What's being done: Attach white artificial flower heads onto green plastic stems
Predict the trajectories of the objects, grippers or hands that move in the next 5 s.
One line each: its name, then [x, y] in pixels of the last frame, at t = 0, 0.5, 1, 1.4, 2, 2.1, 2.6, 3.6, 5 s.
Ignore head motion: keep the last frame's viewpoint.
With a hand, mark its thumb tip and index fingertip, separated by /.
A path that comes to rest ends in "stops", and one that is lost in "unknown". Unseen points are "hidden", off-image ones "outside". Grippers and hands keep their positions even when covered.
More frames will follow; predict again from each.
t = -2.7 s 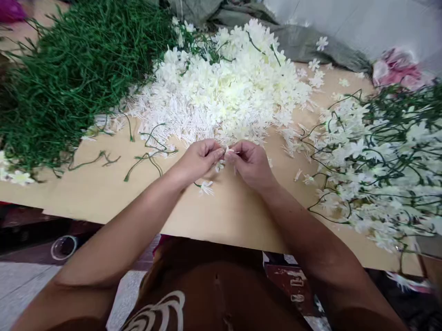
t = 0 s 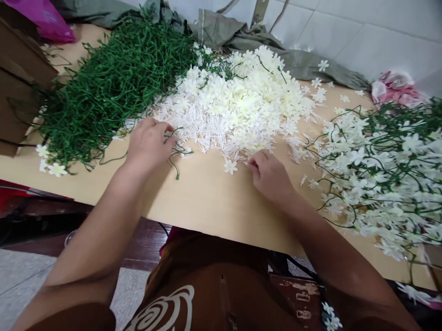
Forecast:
curved green plastic stem: [174, 133] [178, 118] [182, 101] stops
white artificial flower head: [231, 166] [231, 166] [231, 166] [231, 166] [235, 166] [236, 164] [237, 162] stops
left hand: [176, 138]/[173, 132] [163, 112]/[163, 110] [159, 67]/[158, 60] [196, 131]/[197, 131] [229, 165]/[226, 166] [232, 164]/[228, 167] [235, 165]/[232, 166] [235, 163]/[232, 161] [225, 162]/[225, 165]
right hand: [253, 164]/[248, 167] [263, 157]/[259, 157] [263, 160]/[261, 158] [252, 167]/[251, 169] [244, 170]/[241, 172] [243, 169]/[241, 171] [241, 162]/[239, 167] [238, 162]/[237, 167] [236, 164]/[245, 170]

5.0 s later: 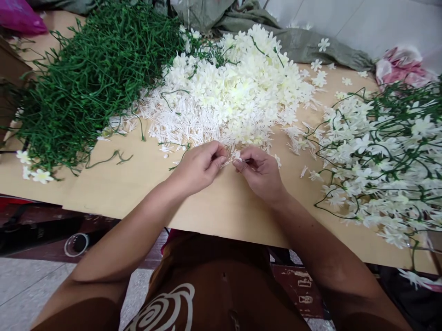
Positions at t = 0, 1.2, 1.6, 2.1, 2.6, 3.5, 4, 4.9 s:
forked green plastic stem: hidden hidden [186, 91] [214, 177] [215, 178] [214, 178] [213, 181] [208, 185]
white artificial flower head: [235, 156] [226, 160] [243, 152] [244, 152] [240, 152] [239, 151] [238, 158] [237, 156]
left hand: [221, 158]/[220, 162] [198, 134]/[200, 131] [202, 81]/[199, 81] [234, 152]/[227, 157] [230, 153]/[225, 158] [232, 152]/[226, 157] [231, 158]/[227, 162] [233, 155]/[228, 165]
right hand: [232, 161]/[242, 166] [225, 161]/[227, 165] [240, 148]/[244, 155] [241, 149]/[247, 159] [238, 153]/[245, 162] [238, 154]/[242, 159] [231, 163]/[242, 163] [230, 163]/[239, 163]

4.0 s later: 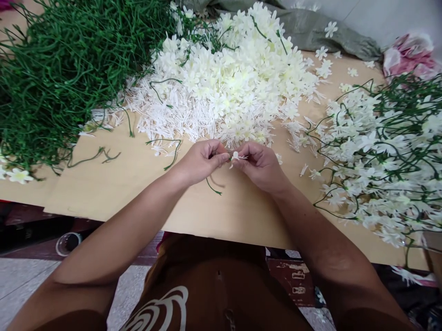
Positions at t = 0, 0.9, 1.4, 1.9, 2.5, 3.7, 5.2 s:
forked green plastic stem: [209, 181] [203, 185] [201, 183] [195, 186] [204, 185] [224, 174] hidden
left hand: [228, 156]/[224, 160] [230, 153]/[224, 164] [227, 157]/[225, 167] [230, 162]/[223, 172] [231, 162]/[227, 172] [207, 139]/[211, 140] [272, 170]/[270, 170]
right hand: [227, 163]/[239, 162] [227, 162]/[237, 162] [226, 163]/[237, 161] [225, 171]/[237, 165] [228, 166]/[239, 165] [251, 152]/[243, 151] [307, 156]/[311, 156]

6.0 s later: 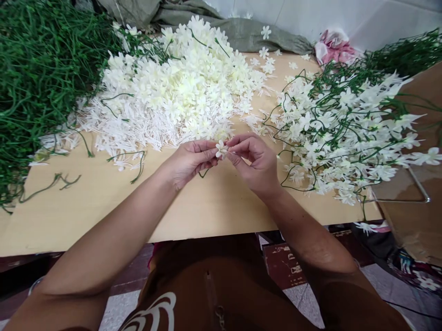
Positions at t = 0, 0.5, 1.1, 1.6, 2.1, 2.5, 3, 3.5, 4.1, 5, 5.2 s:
forked green plastic stem: [204, 173] [202, 174] hidden hidden hidden [193, 185] [193, 190] stops
white artificial flower head: hidden hidden hidden hidden hidden [201, 195] [203, 195] [204, 193] [205, 195] [210, 195] [212, 196]
white artificial flower head: [221, 149] [224, 155] [232, 151] [230, 154] [233, 149] [226, 157] [223, 158] [219, 163] [213, 170] [217, 161] [220, 162]
left hand: [227, 153]/[220, 151] [230, 159]/[222, 156] [212, 155]/[206, 147] [203, 153]/[202, 154] unknown
right hand: [227, 154]/[229, 155] [225, 156]/[225, 153] [231, 152]/[238, 152] [228, 155]/[234, 153] [233, 151]/[237, 149] [226, 158]/[229, 156] [224, 161]/[229, 160] [217, 165]/[226, 164] [209, 173]/[221, 170] [209, 172]/[223, 165] [211, 172]/[221, 165]

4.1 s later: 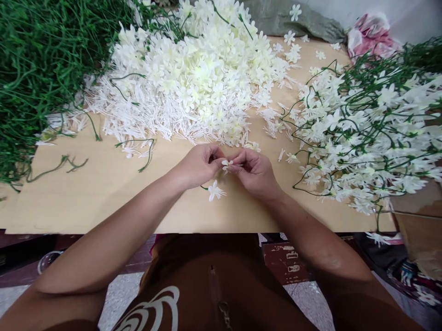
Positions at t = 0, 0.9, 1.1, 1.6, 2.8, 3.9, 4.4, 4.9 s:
white artificial flower head: [215, 190] [220, 190] [222, 192] [220, 192] [218, 196] [225, 183] hidden hidden
white artificial flower head: [226, 165] [231, 156] [234, 157] [234, 158] [231, 156] [226, 152] hidden hidden
left hand: [226, 162]/[223, 163] [229, 157]/[224, 161] [229, 156]/[224, 162] [231, 159]/[228, 164] [231, 161]/[229, 171] [235, 153]/[220, 166] [227, 147]/[230, 158] [117, 130]/[131, 129]
right hand: [222, 168]/[234, 166] [223, 168]/[236, 160] [224, 167]/[234, 160] [232, 162]/[238, 162] [232, 157]/[235, 163] [224, 157]/[233, 160] unknown

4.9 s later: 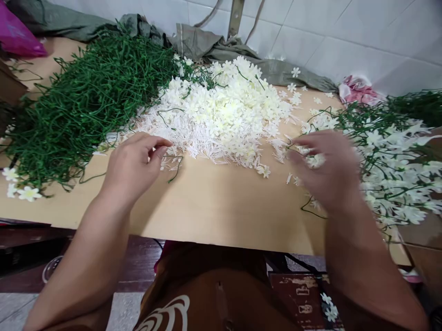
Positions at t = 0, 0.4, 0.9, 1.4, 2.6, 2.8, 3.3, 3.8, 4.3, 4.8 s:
bent green plastic stem: [178, 163] [178, 163] [178, 163] [178, 163] [178, 163] [178, 163] [178, 163] [178, 163] [178, 164] [181, 133]
white artificial flower head: hidden hidden hidden hidden [241, 156] [244, 157] [244, 159] [237, 167] [245, 165] [238, 165]
left hand: [166, 148]/[172, 148] [181, 158]/[185, 159] [229, 146]/[227, 145] [228, 148]/[227, 149] [243, 158]/[239, 152] [247, 162]/[242, 159] [241, 164]/[240, 170] [232, 172]/[231, 182] [177, 157]/[178, 156] [163, 141]/[160, 145]
right hand: [263, 158]/[261, 156] [229, 159]/[223, 163] [253, 156]/[253, 153] [253, 154]/[256, 150] [245, 154]/[249, 152] [246, 155]/[250, 153] [233, 168]/[243, 152] [231, 177]/[237, 171] [238, 166]/[244, 171] [235, 168]/[238, 171]

